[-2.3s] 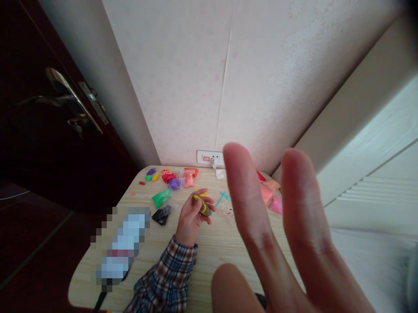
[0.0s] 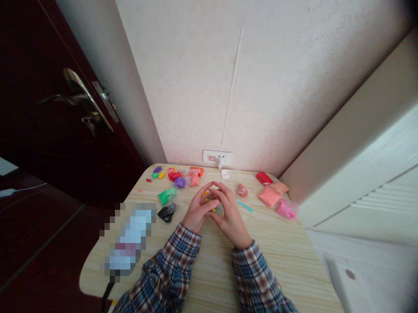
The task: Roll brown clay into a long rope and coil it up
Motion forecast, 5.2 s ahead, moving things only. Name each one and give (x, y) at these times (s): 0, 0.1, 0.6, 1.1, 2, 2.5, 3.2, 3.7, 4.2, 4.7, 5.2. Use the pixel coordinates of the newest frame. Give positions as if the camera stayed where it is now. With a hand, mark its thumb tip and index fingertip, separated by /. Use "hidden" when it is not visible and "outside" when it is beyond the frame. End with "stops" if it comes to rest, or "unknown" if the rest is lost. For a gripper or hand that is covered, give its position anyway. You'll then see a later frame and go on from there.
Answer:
olive-brown clay lump with yellow streaks: (210, 199) (210, 203) (212, 201) (213, 201) (215, 205) (220, 206) (197, 200) (207, 203) (208, 206) (208, 210) (209, 213)
left hand: (220, 201)/(216, 183) (219, 200)/(215, 182) (207, 192)/(205, 175) (213, 202)/(218, 182) (198, 194)/(227, 192) (230, 219)/(229, 191) (195, 186)/(204, 193) (215, 197)/(218, 187) (204, 193)/(208, 180) (226, 208)/(222, 186) (209, 194)/(211, 192)
right hand: (209, 210)/(207, 190) (207, 211)/(206, 192) (205, 208)/(209, 202) (211, 202)/(210, 213) (205, 212)/(207, 206) (221, 198)/(216, 211) (238, 193)/(222, 195) (238, 195)/(228, 185) (210, 200)/(203, 192) (249, 189)/(234, 204) (242, 192)/(240, 187)

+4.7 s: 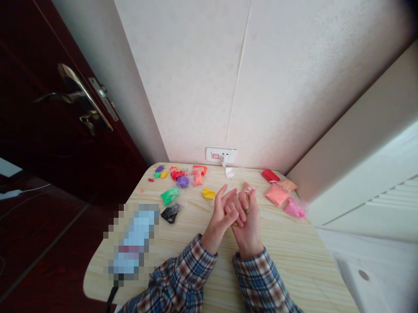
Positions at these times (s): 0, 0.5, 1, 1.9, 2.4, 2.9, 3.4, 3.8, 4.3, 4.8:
small clear plastic bag: (248, 187) (248, 187) (248, 187) (249, 190) (239, 187) (222, 183) (229, 184) (227, 189) (230, 191) (227, 189)
small reddish-brown clay piece: (248, 189) (248, 189) (248, 189) (249, 190) (239, 186) (222, 178) (230, 180) (230, 186) (234, 187) (228, 184)
left hand: (234, 210)/(227, 185) (214, 193)/(215, 191) (215, 195)/(217, 192) (218, 199)/(226, 198) (221, 201)/(228, 198) (228, 201)/(224, 192) (225, 203)/(229, 196) (224, 204)/(229, 194) (221, 200)/(225, 197) (220, 201)/(222, 204)
right hand: (257, 189)/(241, 204) (248, 190)/(246, 186) (248, 197)/(250, 193) (245, 195)/(248, 190) unknown

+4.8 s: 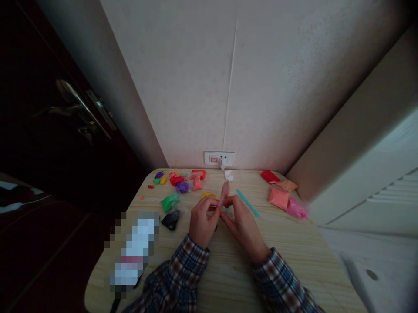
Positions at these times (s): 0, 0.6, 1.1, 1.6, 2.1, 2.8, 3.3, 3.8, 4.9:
small clear plastic bag: (224, 195) (219, 197) (228, 198) (230, 199) (227, 207) (203, 196) (211, 203) (209, 203) (220, 213)
small reddish-brown clay piece: (225, 190) (218, 193) (228, 194) (231, 194) (222, 208) (202, 196) (209, 203) (206, 203) (214, 213)
thin teal sculpting tool: hidden hidden hidden hidden hidden (228, 210) (232, 200) (230, 205) (229, 214)
left hand: (220, 206)/(222, 209) (220, 207)/(222, 211) (221, 210)/(223, 217) (225, 214)/(224, 198) (225, 217)/(229, 200) (211, 203)/(203, 192) (214, 210)/(213, 195) (213, 209)/(214, 192) (226, 216)/(223, 207)
right hand: (222, 210)/(223, 208) (225, 209)/(221, 210) (230, 210)/(229, 214) (232, 208)/(233, 214) (233, 210)/(235, 219) (236, 202)/(230, 199) (238, 200)/(237, 203) (244, 203)/(244, 208) (232, 210)/(234, 214)

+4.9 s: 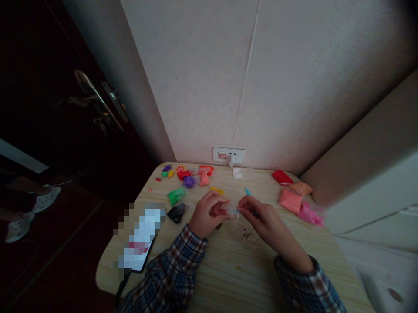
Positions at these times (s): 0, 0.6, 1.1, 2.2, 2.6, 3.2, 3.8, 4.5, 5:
small clear plastic bag: (225, 210) (225, 206) (222, 207) (221, 207) (228, 212) (226, 212) (226, 200) stops
small reddish-brown clay piece: (219, 210) (218, 206) (217, 207) (216, 207) (220, 211) (218, 212) (219, 198) (221, 194) (221, 194)
thin teal sculpting tool: (236, 212) (236, 207) (234, 210) (234, 204) (236, 209) (235, 205) (235, 202) (232, 201) (231, 203)
left hand: (232, 214)/(229, 204) (232, 212)/(225, 203) (232, 214)/(230, 203) (230, 215)/(227, 199) (235, 222)/(232, 204) (233, 224)/(234, 207) (226, 208)/(225, 193) (216, 195)/(226, 192) (215, 192)/(225, 193)

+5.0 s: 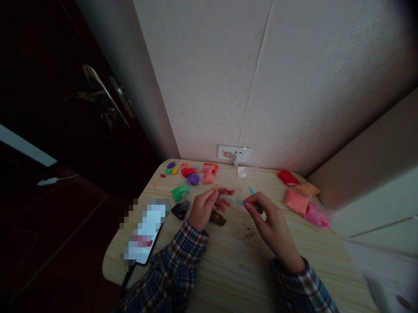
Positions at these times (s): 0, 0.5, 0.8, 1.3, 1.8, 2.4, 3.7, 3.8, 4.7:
small clear plastic bag: (231, 196) (229, 198) (230, 199) (232, 195) (226, 189) (222, 190) (220, 189) stops
small reddish-brown clay piece: (226, 192) (224, 196) (226, 196) (229, 193) (222, 185) (220, 185) (227, 186) (226, 185) (227, 183)
thin teal sculpting tool: (236, 201) (236, 205) (240, 205) (243, 202) (251, 200) (249, 198) (255, 196) (253, 196) (250, 197)
left hand: (220, 190)/(229, 191) (219, 191)/(229, 194) (223, 198)/(230, 190) (226, 198)/(232, 192) (218, 193)/(223, 184) (214, 193)/(218, 184) (213, 193)/(217, 179) (212, 193)/(215, 179) (214, 193)/(219, 180)
right hand: (245, 203)/(246, 209) (241, 205)/(243, 210) (244, 204)/(245, 207) (246, 203)/(249, 204) (253, 201)/(254, 201) (254, 200)/(255, 203) (255, 200)/(259, 206) stops

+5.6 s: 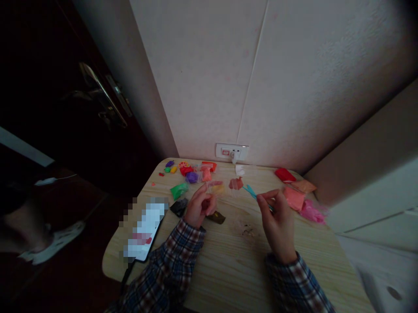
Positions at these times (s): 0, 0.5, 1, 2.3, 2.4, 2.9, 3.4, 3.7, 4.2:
olive-brown clay lump with yellow streaks: (216, 217) (216, 217) (216, 217) (225, 200) (225, 201) (225, 198) (236, 204) (234, 203) (223, 199)
small clear plastic bag: (213, 186) (205, 178) (203, 185) (199, 192) stops
small reddish-brown clay piece: (236, 183) (237, 203) (238, 206) (228, 206) (229, 205) (223, 209) hidden hidden hidden
thin teal sculpting tool: (252, 195) (247, 203) (247, 197) stops
left hand: (212, 194)/(221, 182) (203, 186)/(205, 178) (204, 185)/(190, 171) (237, 206)/(235, 201) (234, 205)/(235, 200) (229, 197)/(233, 213) (241, 216)/(244, 201) (236, 204)/(239, 194) (229, 202)/(228, 184)
right hand: (259, 196)/(261, 201) (252, 201)/(255, 208) (246, 207)/(238, 203) (231, 207)/(234, 188) (235, 207)/(236, 186) (244, 203)/(236, 188) (239, 203)/(233, 192) (240, 207)/(234, 191) (237, 213)/(231, 190)

